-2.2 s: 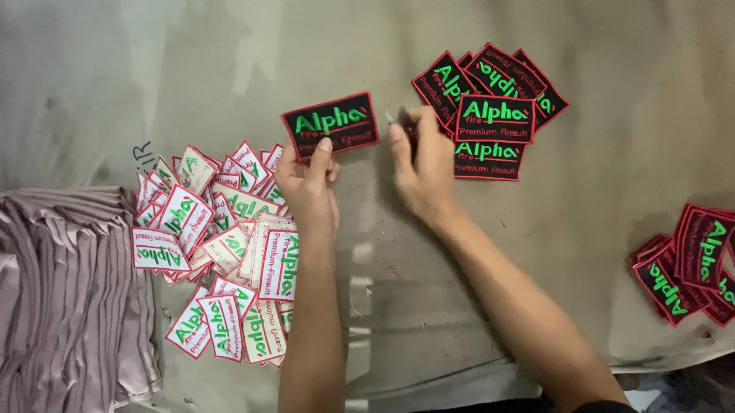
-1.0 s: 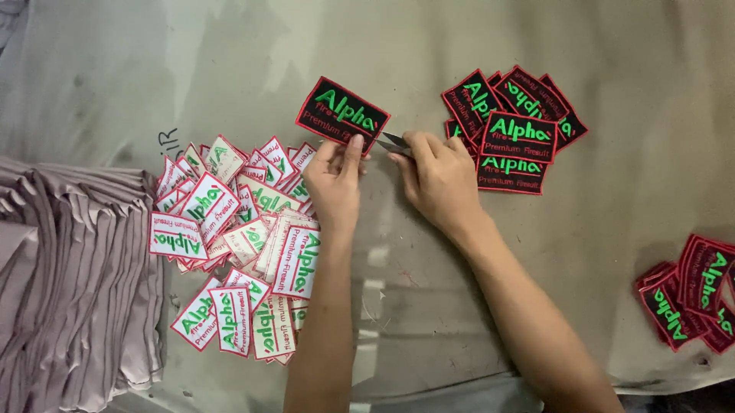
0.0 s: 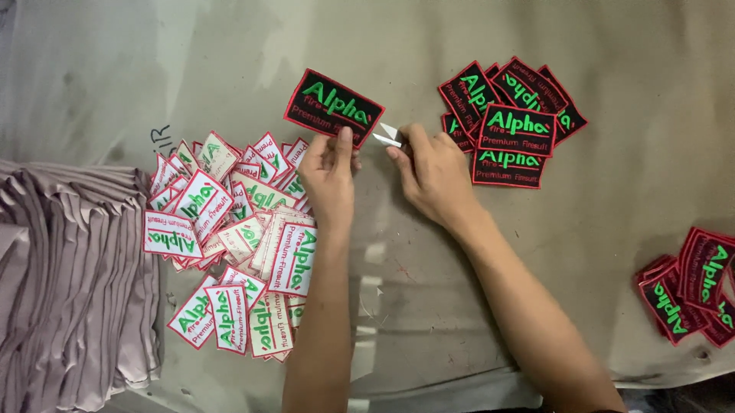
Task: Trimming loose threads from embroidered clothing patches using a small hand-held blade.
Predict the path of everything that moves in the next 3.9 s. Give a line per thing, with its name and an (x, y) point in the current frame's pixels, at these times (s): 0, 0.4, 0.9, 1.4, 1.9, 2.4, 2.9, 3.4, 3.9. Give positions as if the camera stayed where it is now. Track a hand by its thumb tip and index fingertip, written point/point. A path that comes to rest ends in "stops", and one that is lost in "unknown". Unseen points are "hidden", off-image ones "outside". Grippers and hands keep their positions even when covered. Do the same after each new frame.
small metal thread snips: (392, 138) (378, 155) (387, 143) (390, 135) (388, 139) (381, 144) (393, 135) stops
left hand: (346, 131)/(354, 142) (350, 134)/(356, 142) (348, 133)/(354, 142) (350, 135)/(356, 139) (358, 137)/(368, 150) (355, 134)/(367, 146) stops
right hand: (387, 150)/(399, 139) (378, 162)/(385, 154) (386, 151)/(394, 147) (389, 145)/(399, 134) (389, 151)/(397, 140) (383, 154)/(392, 146) (392, 145)/(403, 136) stops

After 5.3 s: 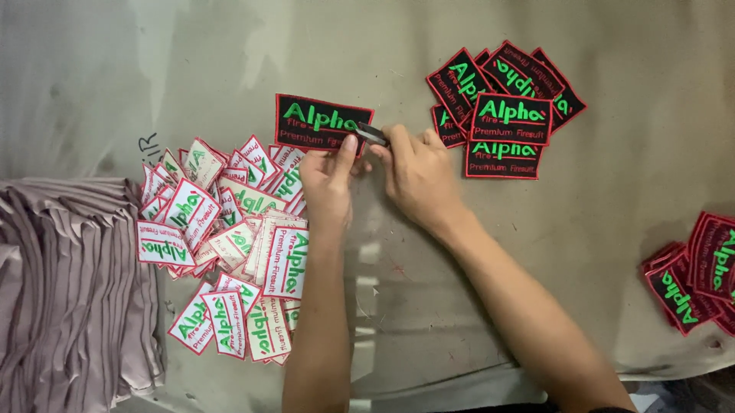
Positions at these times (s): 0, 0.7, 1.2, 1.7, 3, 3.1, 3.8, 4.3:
black Alpha patch with red border: (323, 124) (335, 125) (349, 139) (350, 147) (344, 134) stops
small metal thread snips: (373, 135) (404, 121) (407, 135) (405, 136) (369, 142) stops
left hand: (354, 138)/(355, 139) (366, 140)/(368, 149) (314, 142)/(352, 151) (355, 138)/(350, 151) (348, 128)/(354, 143) (348, 130)/(355, 145) (353, 132)/(358, 151) (352, 130)/(353, 141)
right hand: (374, 147)/(383, 139) (390, 133)/(406, 124) (387, 130)/(403, 155) (384, 134)/(399, 156) (365, 158)/(376, 140) (365, 155)/(376, 140) (369, 157)/(375, 144) (365, 162)/(374, 146)

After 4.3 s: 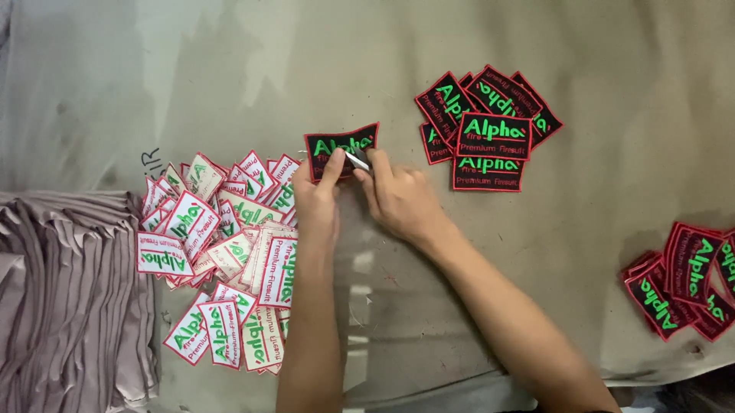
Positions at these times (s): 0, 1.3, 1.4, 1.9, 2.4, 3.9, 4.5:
small metal thread snips: (361, 162) (372, 151) (373, 150) (371, 157) (362, 162) (371, 152) (368, 154)
left hand: (347, 145)/(347, 156) (330, 148)/(340, 147) (331, 146)/(343, 148) (351, 155)/(346, 157) (346, 153)/(343, 155) (331, 153)/(343, 144) (347, 155)/(353, 161)
right hand: (358, 175)/(368, 160) (366, 162)/(377, 150) (366, 163)/(380, 151) (365, 169)/(376, 155) (362, 169)/(369, 162) (364, 165)/(375, 153) (363, 166)/(375, 155)

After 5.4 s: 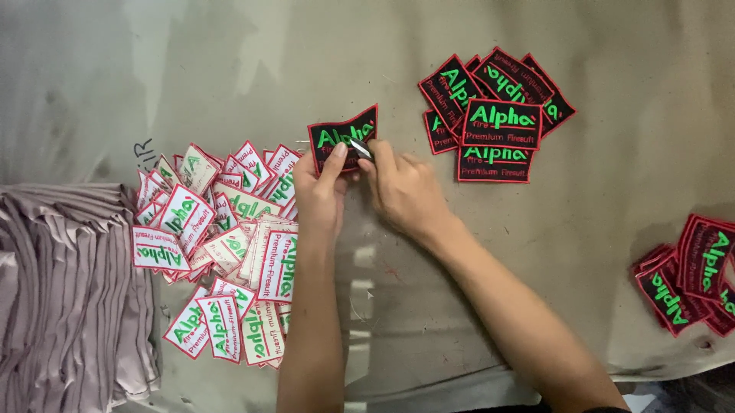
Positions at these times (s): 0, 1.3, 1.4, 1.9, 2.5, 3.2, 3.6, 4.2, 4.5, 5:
black Alpha patch with red border: (343, 141) (341, 136) (341, 137) (344, 137) (368, 144) (364, 154) (361, 158) (360, 165) stops
small metal thread snips: (362, 150) (365, 147) (365, 147) (367, 145) (374, 150) (374, 138) (373, 139) stops
left hand: (343, 144)/(348, 146) (339, 143)/(344, 146) (339, 143)/(344, 147) (342, 142)/(350, 149) (358, 144)/(352, 140) (349, 140)/(354, 127) (345, 141)/(354, 128) (344, 144)/(354, 149) (344, 145)/(354, 156) (346, 142)/(353, 141)
right hand: (363, 161)/(369, 152) (360, 156)/(369, 146) (361, 156)/(368, 147) (365, 155)/(370, 147) (363, 158)/(373, 144) (369, 143)/(382, 135) (369, 144)/(381, 139) (366, 152)/(377, 140) stops

